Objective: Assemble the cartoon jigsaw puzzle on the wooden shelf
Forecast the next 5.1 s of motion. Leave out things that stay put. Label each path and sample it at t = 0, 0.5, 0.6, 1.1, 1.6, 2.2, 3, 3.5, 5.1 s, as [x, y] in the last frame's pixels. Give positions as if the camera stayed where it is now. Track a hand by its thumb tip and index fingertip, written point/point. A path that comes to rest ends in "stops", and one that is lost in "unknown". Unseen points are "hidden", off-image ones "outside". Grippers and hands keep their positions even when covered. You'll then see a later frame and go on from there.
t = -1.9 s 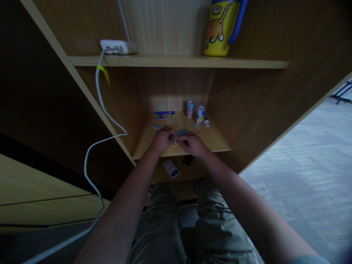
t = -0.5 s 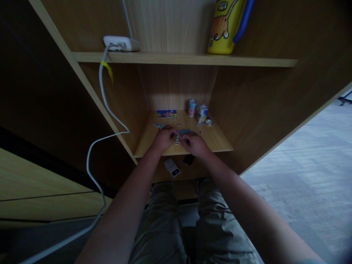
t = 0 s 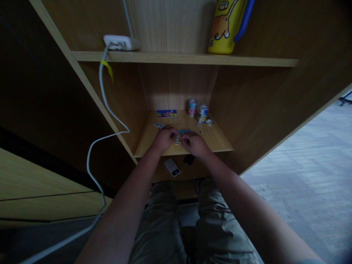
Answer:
large assembled cartoon puzzle section: [184, 135] [184, 135] [184, 135] [184, 135] [184, 135] [184, 135] [184, 135] [183, 137] [186, 127]
left hand: [175, 135]/[178, 136] [175, 135]/[177, 137] [175, 135]/[177, 136] [175, 135]/[178, 136] [175, 135]/[178, 136] [174, 136]/[178, 136] [175, 135]/[177, 135] [174, 134]/[177, 135] [168, 129]/[164, 134]
right hand: [183, 141]/[182, 143] [182, 141]/[182, 143] [183, 142]/[182, 144] [183, 141]/[182, 144] [183, 141]/[183, 143] [183, 141]/[183, 144] [184, 137]/[188, 144] [185, 136]/[186, 142] [189, 127]/[191, 132]

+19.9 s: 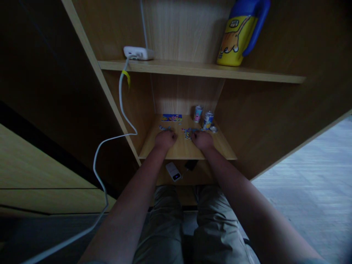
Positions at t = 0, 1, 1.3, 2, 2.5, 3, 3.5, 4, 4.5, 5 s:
left hand: [176, 135]/[173, 138] [176, 136]/[174, 138] [176, 135]/[174, 138] [176, 134]/[173, 138] [176, 134]/[173, 139] [177, 134]/[173, 138] [176, 134]/[173, 139] [177, 134]/[173, 138] [177, 134]/[173, 139] [161, 126]/[158, 123]
right hand: [193, 134]/[195, 138] [193, 135]/[195, 138] [193, 134]/[195, 138] [192, 133]/[194, 137] [193, 132]/[194, 136] [189, 134]/[194, 134] [188, 134]/[193, 135] [191, 135]/[192, 134] [191, 132]/[193, 134] [203, 126]/[201, 129]

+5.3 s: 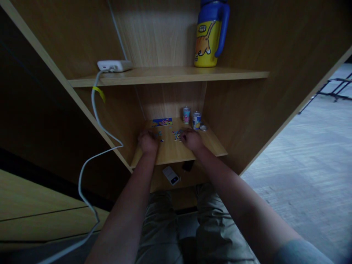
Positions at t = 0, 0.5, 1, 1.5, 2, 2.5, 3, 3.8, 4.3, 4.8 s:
large assembled cartoon puzzle section: [181, 136] [179, 138] [180, 138] [180, 139] [180, 139] [180, 139] [180, 139] [182, 145] stops
small blue puzzle section: [157, 136] [157, 136] [165, 136] [166, 135] [166, 135] [167, 140] [167, 140] [166, 137] stops
left hand: [151, 135]/[150, 133] [153, 138]/[152, 138] [161, 141]/[165, 136] [165, 138]/[162, 135] [162, 138]/[164, 138] [164, 137]/[165, 137] [164, 141]/[169, 143] [162, 139]/[164, 138] [160, 140]/[164, 139] unknown
right hand: [182, 137]/[182, 138] [180, 137]/[182, 141] [181, 136]/[182, 140] [181, 136]/[183, 140] [181, 136]/[183, 140] [181, 136]/[183, 140] [182, 134]/[183, 139] [180, 134]/[183, 144] [181, 132]/[184, 140] [186, 129]/[187, 137]

